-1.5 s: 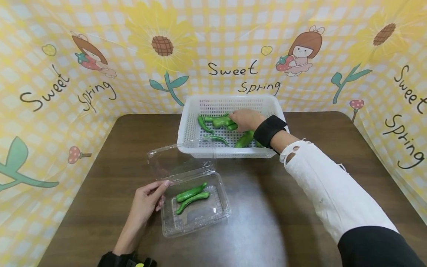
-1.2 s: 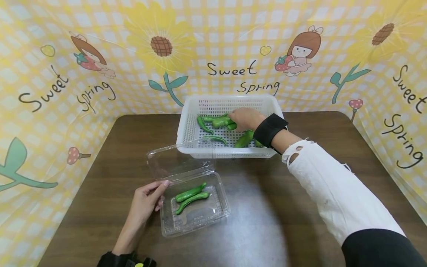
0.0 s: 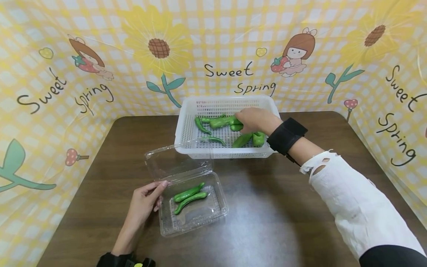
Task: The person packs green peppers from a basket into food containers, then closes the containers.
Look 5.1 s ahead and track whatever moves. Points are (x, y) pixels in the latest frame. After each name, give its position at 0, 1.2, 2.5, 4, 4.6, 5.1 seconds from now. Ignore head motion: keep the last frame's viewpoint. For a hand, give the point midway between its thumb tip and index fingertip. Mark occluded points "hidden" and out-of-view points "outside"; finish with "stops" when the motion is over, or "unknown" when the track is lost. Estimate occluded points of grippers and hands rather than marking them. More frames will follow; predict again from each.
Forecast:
pair of green peppers: (237, 127) (237, 135) (233, 149) (205, 183) (193, 199) (189, 205)
right hand: (233, 129) (232, 138) (230, 152) (204, 182) (194, 195) (189, 201)

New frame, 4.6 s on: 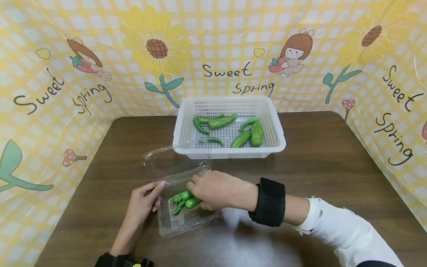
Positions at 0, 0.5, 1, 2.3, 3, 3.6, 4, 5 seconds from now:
pair of green peppers: (191, 200) (187, 205) (186, 212) (188, 216) (188, 217) (188, 218) (189, 218) (194, 215)
right hand: (192, 195) (187, 201) (186, 206) (185, 213) (184, 214) (184, 214) (183, 214) (186, 204)

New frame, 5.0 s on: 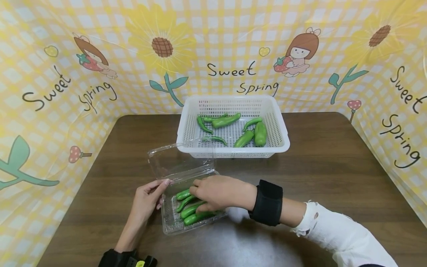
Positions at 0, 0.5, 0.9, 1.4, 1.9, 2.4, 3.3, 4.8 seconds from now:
right hand: (189, 203) (199, 183) (209, 168) (218, 151) (223, 137) (218, 129) (206, 124) (200, 131)

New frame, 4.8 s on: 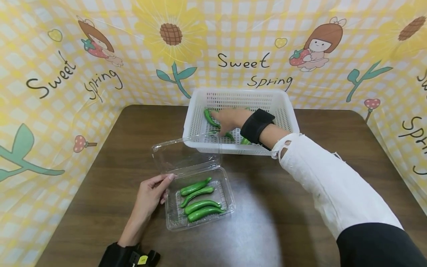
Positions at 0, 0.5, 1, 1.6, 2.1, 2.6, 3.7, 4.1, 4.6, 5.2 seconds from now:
pair of curved green peppers: (215, 125) (213, 123) (212, 124) (210, 125) (209, 124) (211, 124) (216, 126) (219, 126) (226, 124) (236, 124)
right hand: (208, 126) (207, 127) (208, 128) (207, 130) (205, 130) (207, 132) (212, 131) (214, 131) (221, 127) (230, 128)

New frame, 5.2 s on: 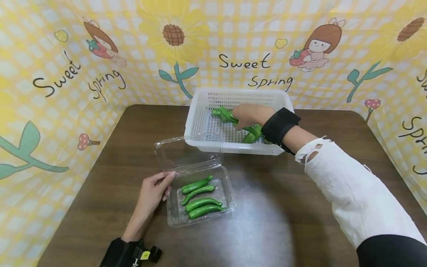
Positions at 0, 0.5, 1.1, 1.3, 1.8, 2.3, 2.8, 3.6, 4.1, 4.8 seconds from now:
pair of curved green peppers: (236, 122) (245, 121) (249, 121) (249, 124) (252, 129) (259, 136) (252, 151) (232, 178) (219, 188) (208, 194)
right hand: (231, 127) (240, 125) (243, 126) (243, 128) (248, 136) (254, 143) (247, 158) (229, 183) (217, 192) (204, 196)

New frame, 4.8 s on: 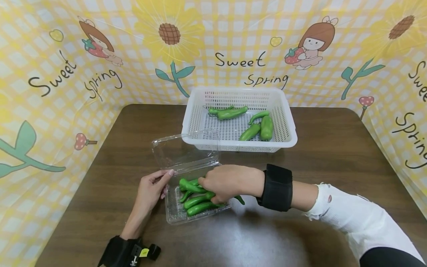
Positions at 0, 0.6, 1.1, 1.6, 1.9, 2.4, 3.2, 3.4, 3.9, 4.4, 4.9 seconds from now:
pair of curved green peppers: (206, 191) (198, 195) (195, 196) (192, 196) (190, 195) (187, 194) stops
right hand: (202, 194) (198, 197) (197, 200) (194, 199) (189, 197) (185, 198) (183, 204) (182, 204) (182, 205) (182, 204) (180, 198)

